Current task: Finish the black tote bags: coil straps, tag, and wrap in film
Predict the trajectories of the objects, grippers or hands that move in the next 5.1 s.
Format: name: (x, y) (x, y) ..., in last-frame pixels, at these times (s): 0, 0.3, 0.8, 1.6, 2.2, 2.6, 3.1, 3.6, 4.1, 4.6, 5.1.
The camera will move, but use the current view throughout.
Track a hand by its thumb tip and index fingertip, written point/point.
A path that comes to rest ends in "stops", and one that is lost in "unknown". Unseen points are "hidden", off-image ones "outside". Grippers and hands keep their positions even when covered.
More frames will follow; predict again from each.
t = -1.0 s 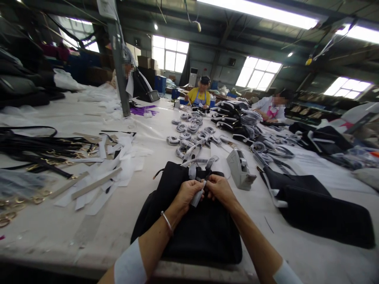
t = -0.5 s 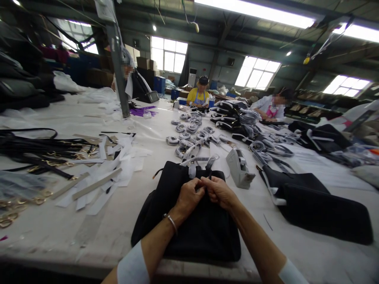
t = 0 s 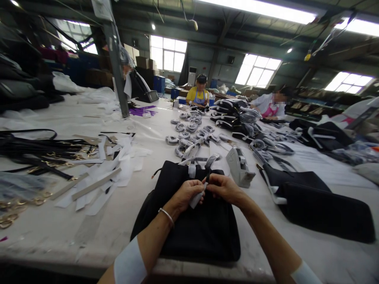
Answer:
black tote bag with film-wrapped handles: (187, 217) (187, 217) (189, 216) (190, 214) (191, 214) (190, 213) (191, 213) (192, 214) (190, 213) (191, 214) (196, 215)
left hand: (207, 187)/(203, 189) (206, 184)/(200, 186) (202, 182)/(201, 179) (196, 176)/(197, 176) (196, 177)/(196, 176) (196, 177)/(196, 176) (195, 176)/(195, 175) (195, 176)/(195, 175) (185, 171)/(185, 169) (178, 167)/(178, 165) (191, 172)/(192, 167)
right hand: (205, 187)/(205, 183) (206, 183)/(205, 187) (216, 165)/(216, 168) (209, 155)/(211, 156) (212, 167)/(215, 166) (206, 178)/(207, 175) (207, 176)/(207, 173) (212, 173)/(214, 174) (207, 170)/(219, 177) (209, 172)/(213, 180) (198, 177)/(200, 169)

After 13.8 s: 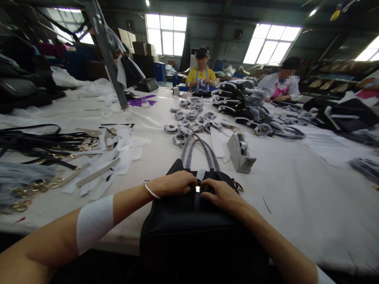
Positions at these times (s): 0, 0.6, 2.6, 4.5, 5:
black tote bag with film-wrapped handles: (200, 225) (201, 220) (195, 194) (204, 180) (202, 185)
left hand: (190, 190)/(199, 194) (177, 185)/(186, 168) (219, 177)/(213, 177) (207, 180)/(200, 180) (207, 181)/(200, 175)
right hand: (203, 196)/(200, 188) (212, 198)/(197, 191) (219, 189)/(216, 192) unknown

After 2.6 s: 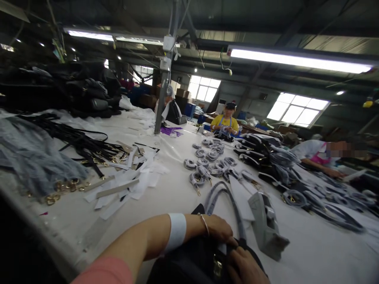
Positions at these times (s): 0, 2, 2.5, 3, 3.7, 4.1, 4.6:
black tote bag with film-wrapped handles: (201, 260) (217, 243) (213, 250) outside outside outside (216, 269)
left hand: (237, 247)/(228, 242) (221, 245)/(211, 240) (220, 247)/(212, 232) unknown

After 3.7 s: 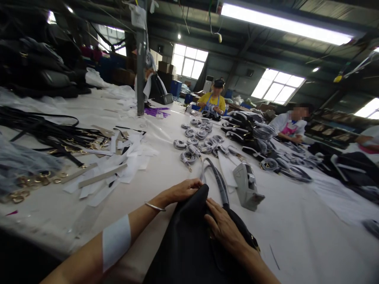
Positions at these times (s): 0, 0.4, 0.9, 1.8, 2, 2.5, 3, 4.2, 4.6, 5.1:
black tote bag with film-wrapped handles: (194, 243) (206, 258) (204, 228) (199, 214) (197, 222) (200, 222) (200, 227) (196, 222) (198, 225) (231, 154)
left hand: (203, 191)/(204, 192) (198, 188)/(190, 197) (190, 168)/(184, 169) (183, 168)/(177, 169) (180, 177)/(174, 173) (192, 199)/(190, 196) (194, 201)/(194, 201) (177, 188)/(171, 189) (167, 201)/(160, 191) (190, 199)/(193, 167)
right hand: (207, 215)/(205, 200) (246, 215)/(244, 219) (248, 202)/(246, 195) (233, 186)/(231, 186) (227, 192)/(230, 191) (227, 198)/(217, 191) (207, 215)/(198, 205) (233, 216)/(234, 225) (185, 217)/(188, 205) (266, 166)/(259, 154)

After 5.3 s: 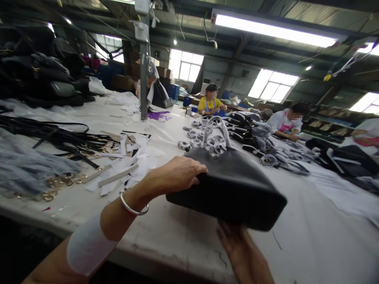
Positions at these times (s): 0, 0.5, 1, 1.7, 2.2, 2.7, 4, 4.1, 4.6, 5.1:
black tote bag with film-wrapped handles: (226, 185) (211, 203) (197, 230) (195, 229) (195, 222) (195, 222) (202, 209) (202, 209) (199, 211) (198, 204)
left hand: (196, 184)/(206, 178) (192, 194)/(191, 187) (184, 206)/(171, 208) (192, 218)/(195, 199) (185, 171)/(186, 175) (201, 158)/(200, 155) (196, 154)/(199, 156) stops
right hand: (242, 225)/(226, 222) (244, 223)/(246, 214) (224, 213)/(232, 225) (196, 221)/(195, 201) (194, 208)/(194, 193) (194, 207)/(194, 191) (195, 218)/(195, 194) (195, 217)/(195, 194) (195, 211)/(194, 193) unknown

